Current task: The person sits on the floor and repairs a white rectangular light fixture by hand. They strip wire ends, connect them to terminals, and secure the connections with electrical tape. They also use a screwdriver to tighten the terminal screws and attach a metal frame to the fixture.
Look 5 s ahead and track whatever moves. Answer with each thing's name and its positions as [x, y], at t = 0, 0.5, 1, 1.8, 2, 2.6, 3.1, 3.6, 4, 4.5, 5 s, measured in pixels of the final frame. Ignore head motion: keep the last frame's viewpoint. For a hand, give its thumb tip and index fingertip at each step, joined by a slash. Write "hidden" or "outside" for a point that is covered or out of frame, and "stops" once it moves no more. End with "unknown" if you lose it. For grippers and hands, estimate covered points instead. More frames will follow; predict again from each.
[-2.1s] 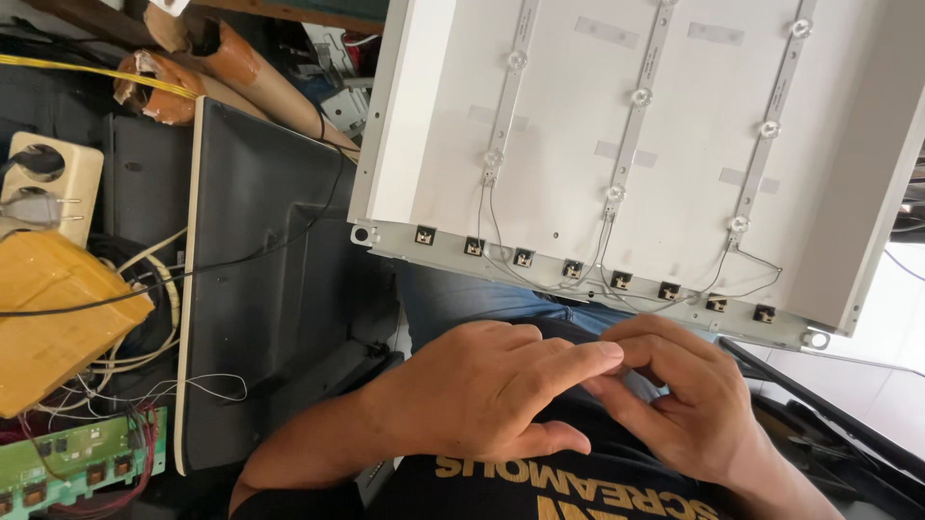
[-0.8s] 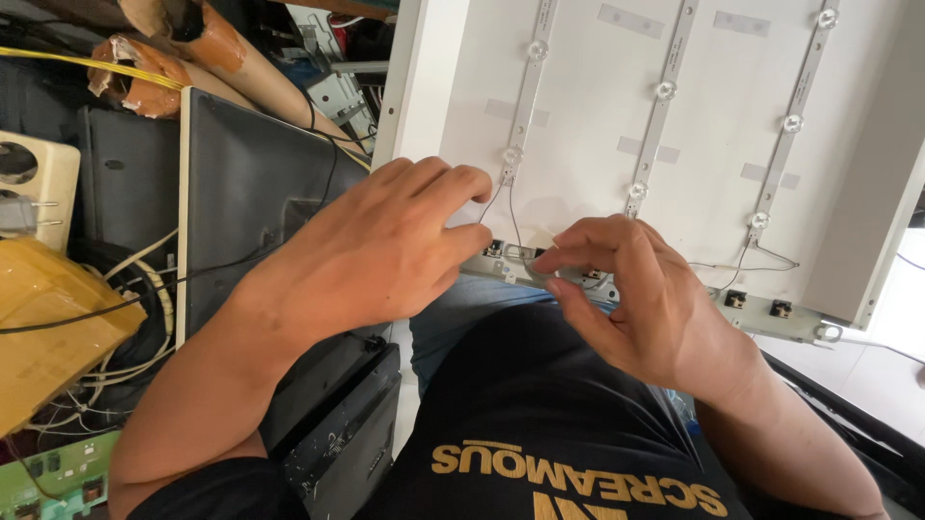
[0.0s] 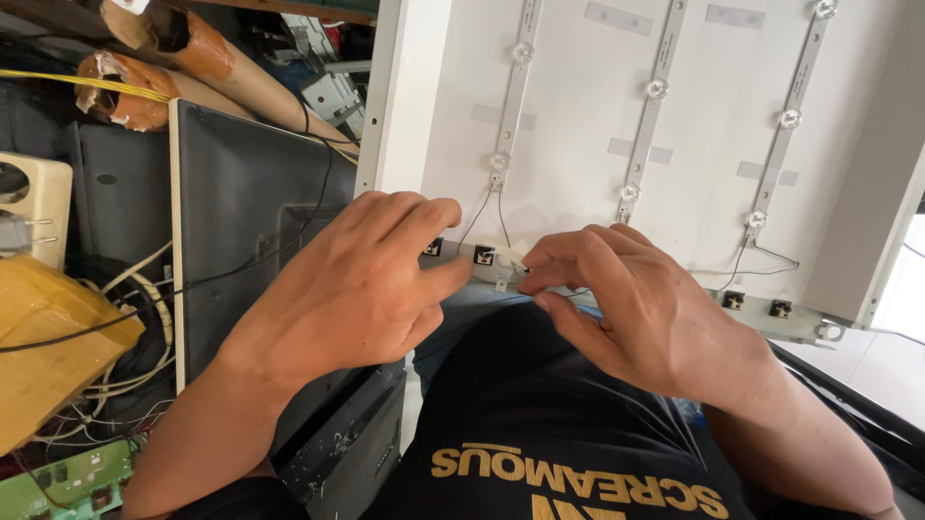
small piece of masking tape: [512, 257] [564, 260] [549, 255] [486, 257] [484, 258] [460, 254] [459, 255] [457, 255] [456, 256] [463, 264] [461, 266]
left hand: [425, 277]/[443, 272] [437, 307]/[468, 267] [436, 311]/[467, 266] [426, 302]/[452, 268] [425, 283]/[439, 254] [455, 251]/[458, 214] [461, 250]/[473, 204] [448, 255]/[473, 233] [450, 240]/[461, 222] [464, 244]/[466, 215] [460, 238]/[462, 213]
right hand: [541, 301]/[541, 267] [582, 304]/[595, 271] [562, 268]/[574, 254] [518, 262]/[521, 260] [515, 260]/[514, 263] [516, 286]/[511, 252] [517, 328]/[512, 285] [556, 336]/[541, 297] [537, 341]/[516, 285] stops

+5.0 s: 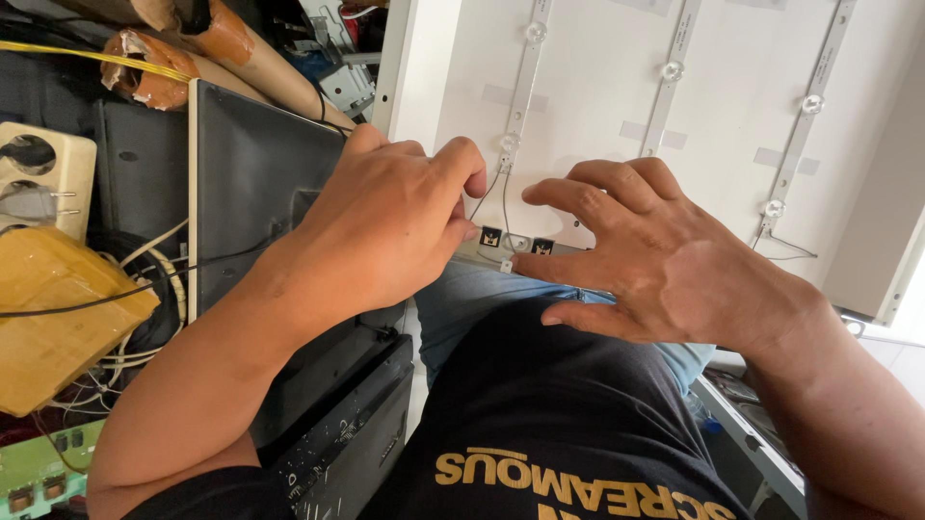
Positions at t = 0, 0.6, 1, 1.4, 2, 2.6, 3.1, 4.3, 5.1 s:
left hand: [468, 218]/[471, 192] [468, 228]/[473, 189] [468, 233]/[463, 192] [465, 244]/[455, 216] [475, 235]/[468, 234] [448, 221]/[425, 246] [457, 224]/[467, 248] [493, 245]/[496, 234] [609, 342]/[595, 275]
right hand: [541, 315]/[520, 264] [542, 311]/[519, 264] [542, 311]/[520, 264] [548, 310]/[527, 261] [550, 313]/[523, 262] [551, 318]/[522, 266] [552, 315]/[524, 265] [574, 322]/[559, 260] [686, 334]/[698, 277]

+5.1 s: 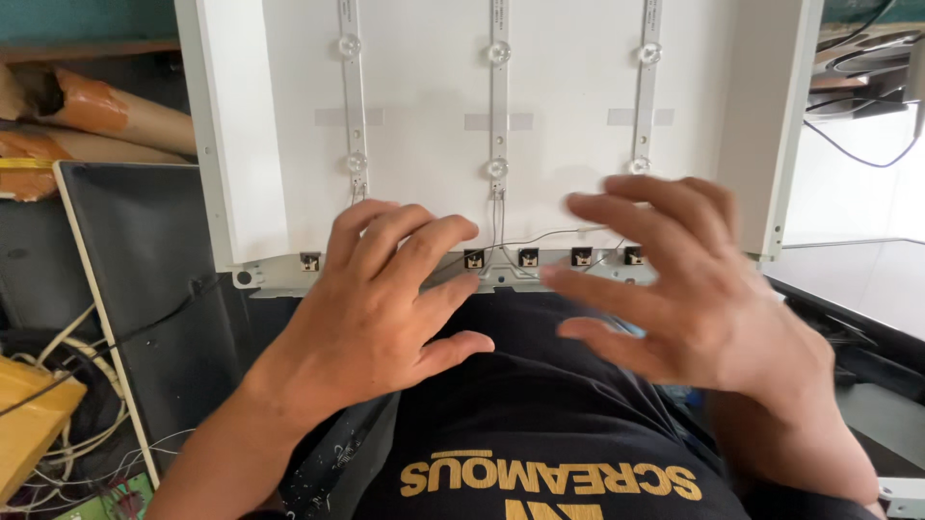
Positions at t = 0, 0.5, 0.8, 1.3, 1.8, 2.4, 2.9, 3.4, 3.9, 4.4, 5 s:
thin gray wire: [571, 231] [571, 231] [598, 226] [640, 219] [679, 212] [707, 206] [697, 222] [703, 229] stops
left hand: [496, 343]/[463, 281] [483, 343]/[457, 274] [362, 229]/[396, 222] [482, 318]/[466, 282] [491, 316]/[467, 287] [496, 306]/[469, 283] [567, 339]/[563, 273] [583, 330]/[571, 276] [598, 334]/[584, 275] [601, 327]/[600, 272] [582, 318]/[580, 272]
right hand: [555, 323]/[552, 265] [591, 221]/[586, 199] [555, 258]/[563, 248] [588, 272]/[563, 262] [690, 242]/[676, 219] [667, 241]/[662, 248] [658, 256]/[650, 257] [729, 247]/[694, 249] [707, 258]/[665, 255] [695, 271]/[663, 261] [688, 280]/[660, 265]

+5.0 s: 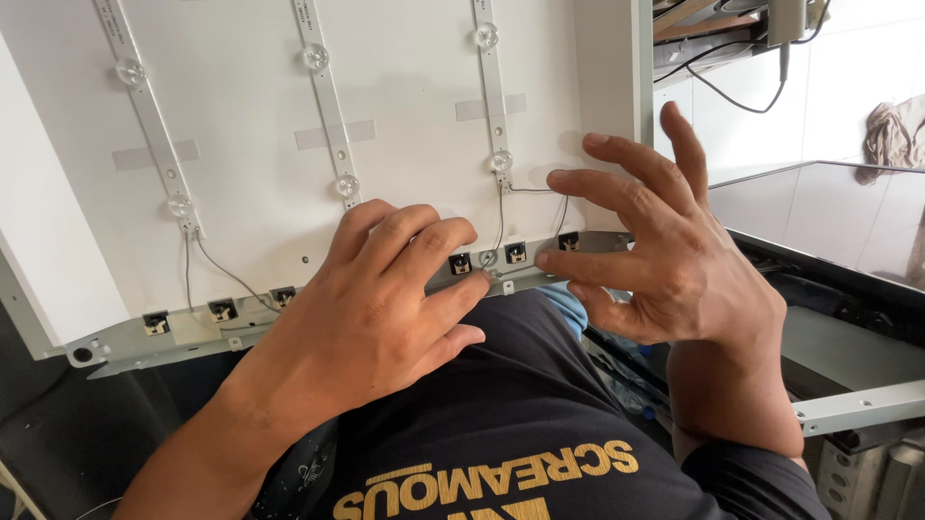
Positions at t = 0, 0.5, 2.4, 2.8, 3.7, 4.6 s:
roll of masking tape: hidden hidden outside outside [439, 321] [476, 307]
thin gray wire: [558, 231] [560, 231] [536, 245] stops
left hand: [477, 328]/[460, 284] [455, 265]/[471, 276] outside outside [443, 361]/[445, 352] [476, 331]/[479, 319]
right hand: [566, 278]/[543, 263] [567, 290]/[543, 272] [560, 292]/[544, 272] [554, 306]/[544, 275] [471, 333]/[472, 317] [498, 306]/[499, 303]

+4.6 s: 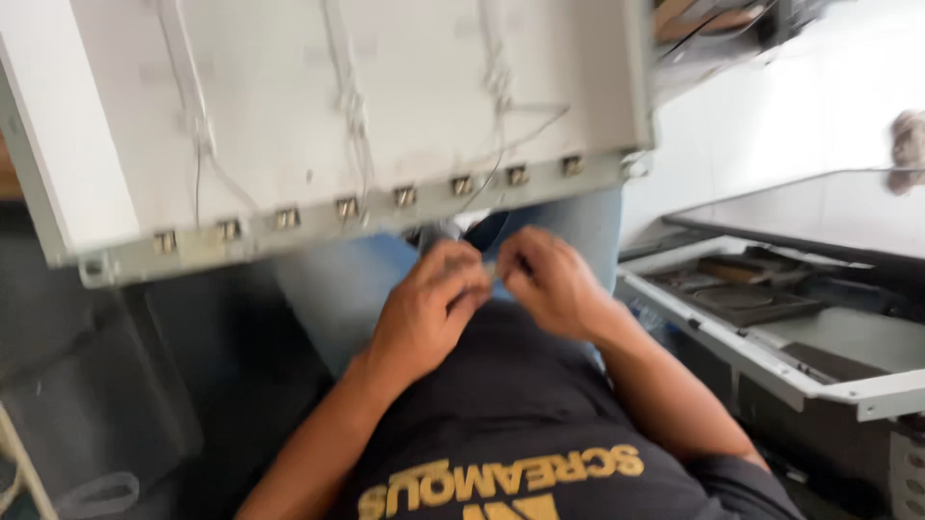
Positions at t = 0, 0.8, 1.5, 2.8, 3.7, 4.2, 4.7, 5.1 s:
roll of masking tape: [484, 270] [403, 252] [423, 246] [448, 251] outside outside stops
red utility knife: hidden outside outside [504, 253] outside outside hidden hidden
small piece of masking tape: hidden hidden hidden hidden hidden [262, 11] [550, 107] [655, 56]
left hand: [484, 292]/[487, 278] [415, 258]/[415, 223] [433, 258]/[424, 226] [463, 263]/[460, 218] outside [336, 181]/outside [547, 213]/[573, 6] [480, 149]/[489, 102]
right hand: [506, 271]/[508, 269] outside [872, 154]/[863, 126] [497, 266]/[487, 229] [785, 8]/outside outside [562, 95]/[571, 84] [660, 70]/[685, 49]

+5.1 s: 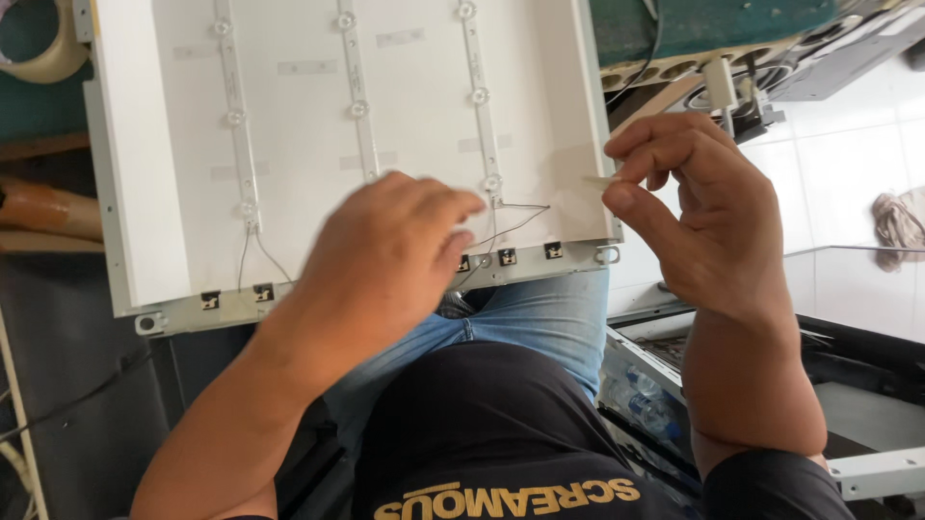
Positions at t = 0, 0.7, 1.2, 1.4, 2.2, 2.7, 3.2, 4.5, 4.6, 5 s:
small piece of masking tape: [598, 182] [522, 234] [500, 223] [491, 232] [505, 233] [540, 238] [508, 238] [506, 233] [506, 234] [517, 257]
thin gray wire: [517, 225] [520, 257] [484, 266] [472, 267] [517, 251] [540, 243] hidden hidden hidden [536, 242]
left hand: [468, 240]/[476, 206] [477, 276]/[508, 269] [420, 289]/[457, 276] [414, 295]/[445, 278] [514, 325]/[508, 268] [508, 331]/[515, 263] [502, 328]/[514, 265] [505, 329]/[516, 266] [506, 329]/[516, 265] [495, 314]/[505, 273]
right hand: [603, 191]/[619, 179] [538, 247]/[528, 212] [533, 252]/[523, 230] [530, 255]/[525, 235] [533, 251]/[523, 222] [559, 243]/[559, 238] [534, 245]/[544, 246] [524, 247]/[536, 248] [527, 253]/[529, 236] [527, 257]/[536, 222]

